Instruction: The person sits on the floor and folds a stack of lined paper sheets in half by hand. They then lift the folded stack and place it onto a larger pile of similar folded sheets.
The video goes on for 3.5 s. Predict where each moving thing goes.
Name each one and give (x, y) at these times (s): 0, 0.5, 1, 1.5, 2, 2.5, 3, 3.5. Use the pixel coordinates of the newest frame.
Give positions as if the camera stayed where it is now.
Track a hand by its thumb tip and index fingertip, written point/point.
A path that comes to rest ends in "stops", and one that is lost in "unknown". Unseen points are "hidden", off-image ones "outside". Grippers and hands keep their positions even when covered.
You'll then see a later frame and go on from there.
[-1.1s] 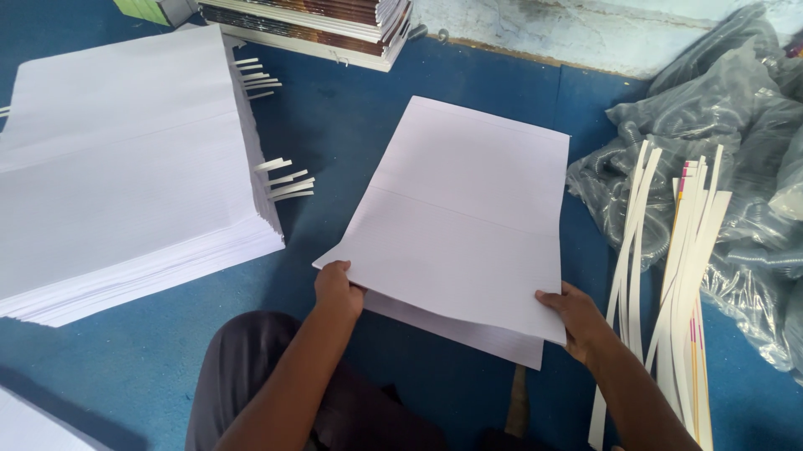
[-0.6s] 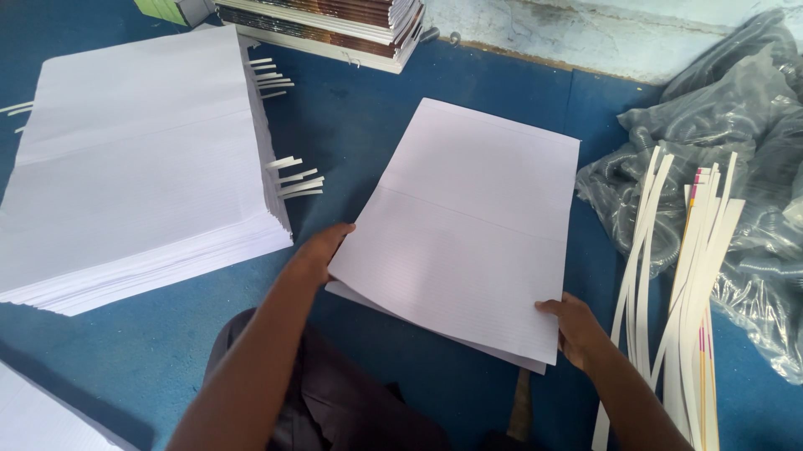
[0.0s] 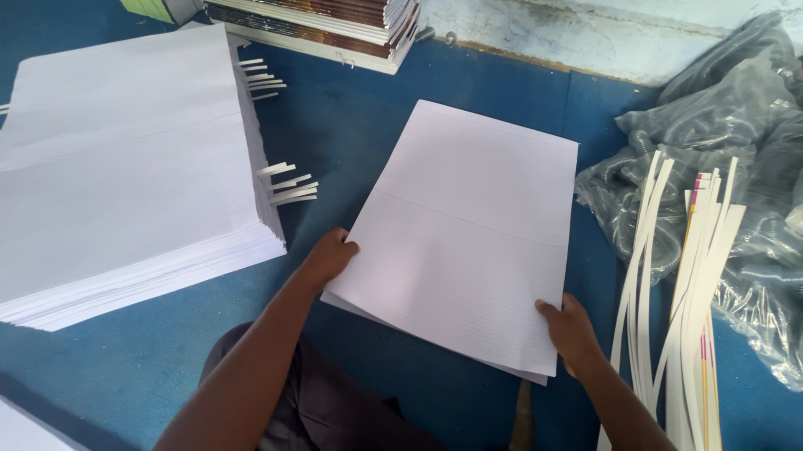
thin stack of lined paper sheets: (468, 225) (471, 229) (475, 231) (454, 211) (329, 140) (6, 188) outside outside
left hand: (359, 246)/(353, 243) (369, 246)/(359, 234) (373, 241)/(365, 220) (337, 215)/(328, 187) (145, 182)/(131, 136) outside outside outside
right hand: (540, 301)/(548, 303) (538, 302)/(553, 303) (544, 295)/(554, 288) (563, 277)/(567, 260) (473, 200)/(484, 171) (238, 203)/(245, 170) (54, 279)/(50, 243) outside

